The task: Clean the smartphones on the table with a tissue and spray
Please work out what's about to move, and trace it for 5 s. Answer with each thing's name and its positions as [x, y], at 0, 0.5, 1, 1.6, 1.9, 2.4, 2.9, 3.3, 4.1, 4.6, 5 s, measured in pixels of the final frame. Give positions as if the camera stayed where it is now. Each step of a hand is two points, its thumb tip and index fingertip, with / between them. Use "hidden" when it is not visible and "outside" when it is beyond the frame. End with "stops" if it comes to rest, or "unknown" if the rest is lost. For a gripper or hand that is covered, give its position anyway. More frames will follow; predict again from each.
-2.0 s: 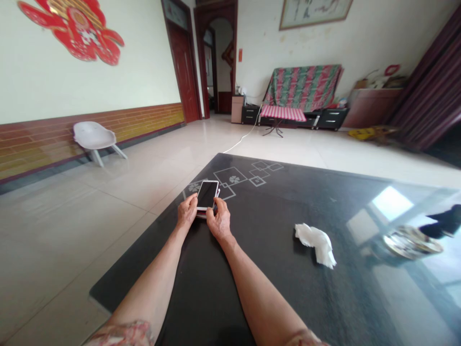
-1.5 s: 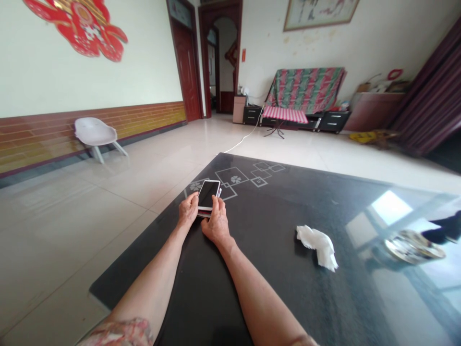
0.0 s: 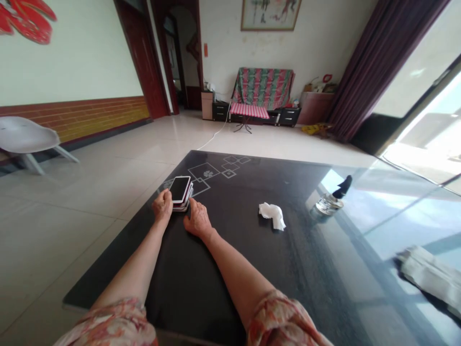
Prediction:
white tissue: [273, 213] [273, 213] [273, 202] [263, 203] [262, 203] [267, 202] [265, 201] [261, 202] [265, 209] stops
left hand: [166, 192]/[169, 189] [182, 192]/[181, 183] [257, 199]/[255, 191] [257, 197]/[256, 203] [259, 198]/[256, 204] [264, 198]/[263, 195] [268, 203]/[266, 198] [262, 202]/[262, 198] [267, 209]/[268, 204] [270, 212]/[270, 210] [268, 211]/[267, 211]
right hand: [188, 217]/[188, 199] [252, 206]/[247, 197] [281, 199]/[275, 201] [279, 197]/[277, 194] [271, 200]/[269, 198] [272, 198]/[269, 201] [273, 197]/[269, 198] [270, 199]/[267, 198] [274, 196]/[270, 198] [276, 195]/[271, 199] [285, 192]/[275, 194]

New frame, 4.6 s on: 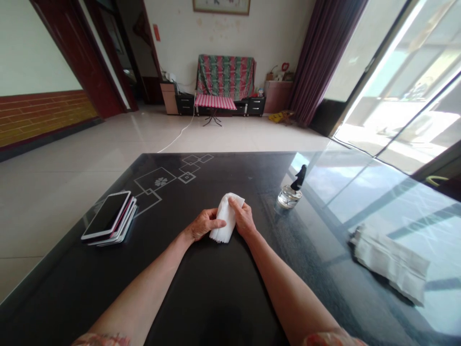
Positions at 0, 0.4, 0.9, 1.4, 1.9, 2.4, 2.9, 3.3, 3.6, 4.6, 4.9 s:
white tissue: [225, 217] [227, 214] [221, 196] [223, 197] [221, 195] [218, 191] [218, 191] [216, 191] stops
clear spray bottle with black trigger: [291, 191] [291, 191] [291, 191] [291, 191] [283, 193] [241, 220] [238, 215] [245, 214] [247, 219] [241, 210] [243, 214]
left hand: [225, 222]/[228, 216] [224, 220]/[226, 217] [222, 199]/[220, 197] [222, 200]/[221, 198] [220, 197]/[219, 197] [216, 196]/[217, 197] [216, 196]/[217, 195] [215, 195]/[216, 195] stops
right hand: [231, 198]/[229, 202] [241, 194]/[233, 196] [238, 197]/[236, 195] [291, 192]/[313, 176] [278, 183]/[281, 173] [231, 205]/[227, 198] [229, 200]/[223, 193] [234, 198]/[229, 192] [231, 206]/[225, 202] [232, 194]/[228, 188] [231, 202]/[226, 196]

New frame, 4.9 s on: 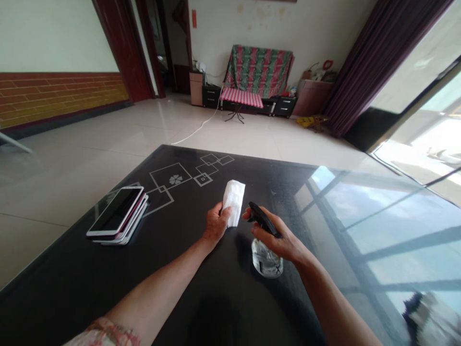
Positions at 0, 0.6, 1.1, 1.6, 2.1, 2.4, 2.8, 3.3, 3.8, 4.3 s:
white tissue: [233, 202] [233, 202] [233, 202] [234, 202] [243, 208] [245, 209] [245, 210] [243, 211] [244, 209] [243, 222]
clear spray bottle with black trigger: [267, 247] [303, 214] [316, 213] stops
left hand: [230, 208]/[232, 207] [230, 208]/[229, 205] [230, 208]/[231, 207] [230, 207]/[232, 206] [237, 212]/[238, 211] [238, 212]/[236, 202] [233, 207]/[235, 203] [233, 209]/[237, 204] [229, 213]/[235, 204] [153, 212]/[157, 199]
right hand: [254, 230]/[248, 219] [302, 198]/[305, 186] [314, 202]/[326, 192] [273, 229]/[274, 213] [250, 211]/[242, 208] [248, 212]/[242, 207] [247, 210]/[244, 206] [248, 209]/[245, 209] [246, 208]/[246, 210] [249, 213]/[250, 216]

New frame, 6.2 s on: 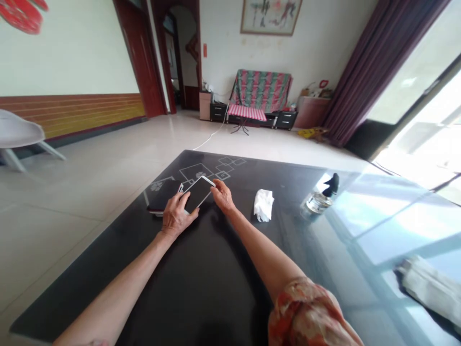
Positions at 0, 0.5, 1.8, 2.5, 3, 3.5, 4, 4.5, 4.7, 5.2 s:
white smartphone: [197, 194] [236, 202] [243, 199] [246, 199] [245, 196] [244, 199] stops
white tissue: [264, 205] [262, 204] [260, 201] [249, 185] [247, 198] [244, 190] stops
left hand: [195, 207]/[189, 192] [235, 213]/[228, 199] [247, 210]/[238, 192] [250, 211]/[238, 188] stops
right hand: [212, 187]/[212, 179] [271, 200]/[273, 191] [263, 200]/[263, 202] [260, 190]/[252, 185] [247, 200]/[243, 201] [245, 192]/[242, 192] [246, 197]/[242, 196] [248, 196]/[245, 194] stops

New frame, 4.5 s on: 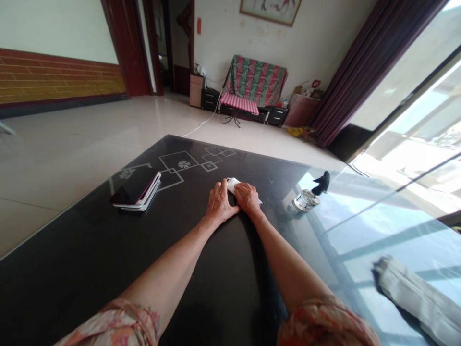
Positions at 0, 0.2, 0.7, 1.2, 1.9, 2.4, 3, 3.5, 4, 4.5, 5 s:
left hand: [237, 206]/[226, 180] [237, 207]/[227, 179] [237, 206]/[226, 180] [237, 206]/[226, 180] [236, 206]/[226, 180] [234, 211]/[222, 184] [237, 209]/[228, 196] stops
right hand: [236, 190]/[233, 188] [236, 190]/[233, 188] [236, 190]/[233, 187] [237, 191]/[233, 188] [237, 189]/[234, 188] [238, 190]/[234, 189] [239, 191]/[236, 189] [239, 191]/[235, 188] [239, 192]/[234, 189] [235, 196]/[232, 196] [234, 180]/[229, 178]

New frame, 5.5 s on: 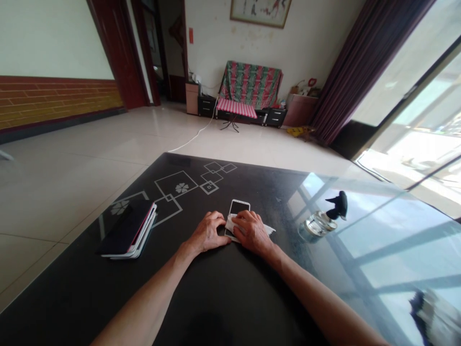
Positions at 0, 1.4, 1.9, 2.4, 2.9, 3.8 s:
white tissue: [233, 224] [232, 220] [235, 214] [233, 219] [243, 210] [235, 208]
right hand: [235, 227]/[231, 221] [233, 222]/[229, 221] [237, 217]/[231, 212] [235, 222]/[231, 218] [244, 211]/[242, 209] [238, 214]/[232, 211]

